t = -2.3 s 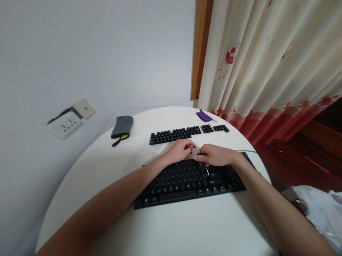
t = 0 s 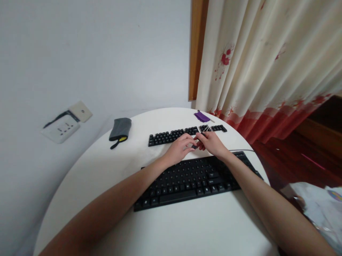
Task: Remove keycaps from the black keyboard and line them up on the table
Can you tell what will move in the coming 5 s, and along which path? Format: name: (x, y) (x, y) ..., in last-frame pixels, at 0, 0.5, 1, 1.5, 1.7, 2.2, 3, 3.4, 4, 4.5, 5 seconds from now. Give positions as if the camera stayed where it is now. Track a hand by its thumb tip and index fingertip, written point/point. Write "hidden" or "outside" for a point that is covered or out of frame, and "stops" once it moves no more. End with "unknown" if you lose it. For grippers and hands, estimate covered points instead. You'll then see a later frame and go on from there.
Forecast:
wire keycap puller: (201, 135) (203, 133) (216, 125) (217, 123) (217, 123) (217, 122) (217, 123) (217, 123) (221, 122) (209, 133) (206, 134)
black keycap: (194, 146) (192, 143) (188, 141) (194, 138) (191, 135) stops
left hand: (195, 149)/(197, 147) (194, 146)/(195, 143) (189, 143)/(190, 139) (196, 141)/(196, 141) (195, 138)/(194, 138) (193, 137)/(193, 129) (194, 138)/(194, 136) (193, 137)/(194, 130) (186, 142)/(186, 146) (188, 153)/(191, 152) (188, 154)/(191, 153)
right hand: (195, 133)/(194, 141) (198, 130)/(197, 139) (212, 119)/(207, 129) (213, 118)/(208, 128) (212, 118)/(207, 128) (212, 119)/(207, 128) (212, 120)/(207, 129) (212, 119)/(208, 128) (216, 120)/(210, 127) (203, 135)/(202, 142) (201, 134)/(200, 141)

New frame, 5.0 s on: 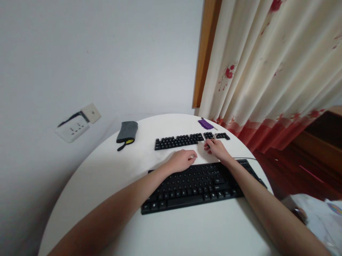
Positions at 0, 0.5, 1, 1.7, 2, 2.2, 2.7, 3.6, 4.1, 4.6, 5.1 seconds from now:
wire keycap puller: (211, 141) (209, 141) (209, 140) (206, 141) (205, 142) (206, 142) (216, 149) (223, 133) (223, 133) (234, 132) (233, 131)
left hand: (194, 159)/(196, 158) (194, 159)/(197, 158) (194, 159)/(196, 158) (194, 158)/(196, 158) (194, 158)/(196, 158) (194, 158)/(196, 158) (194, 159)/(196, 159) (221, 193)/(232, 186) (229, 184)/(226, 183) (229, 178)/(226, 179) (217, 181)/(217, 174)
right hand: (206, 141)/(205, 147) (205, 140)/(204, 146) (204, 139)/(202, 145) (202, 142)/(199, 148) (200, 142)/(198, 149) (201, 142)/(198, 148) (209, 157)/(207, 162) (217, 134)/(215, 141) (217, 134)/(214, 139) (228, 130)/(222, 135) (228, 129)/(222, 135)

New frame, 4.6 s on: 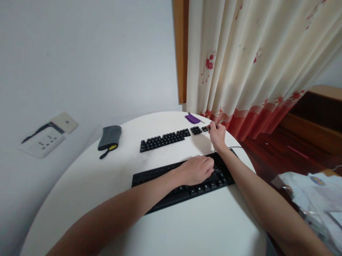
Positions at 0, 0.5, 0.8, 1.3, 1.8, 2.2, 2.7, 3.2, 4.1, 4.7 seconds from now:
long black keycap: hidden hidden (195, 158) (189, 145) (194, 147) (193, 149) (193, 150) (190, 138) (187, 136) (186, 136)
left hand: (213, 170)/(211, 172) (203, 175)/(202, 168) (200, 166)/(202, 162) (194, 148)/(198, 141) (195, 150)/(202, 140) (191, 152)/(197, 141) (193, 151)/(195, 152) (191, 139)/(192, 139) (189, 138)/(189, 136) (189, 138)/(187, 137)

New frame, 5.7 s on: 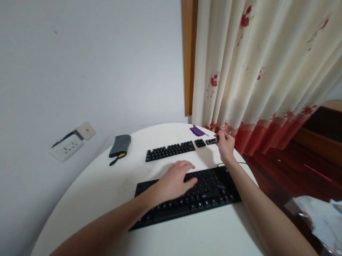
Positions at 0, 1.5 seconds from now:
wire keycap puller: (224, 135) (239, 170)
left hand: (195, 178)/(196, 168) (204, 201)/(207, 184)
right hand: (219, 131)/(215, 136) (233, 170)/(232, 174)

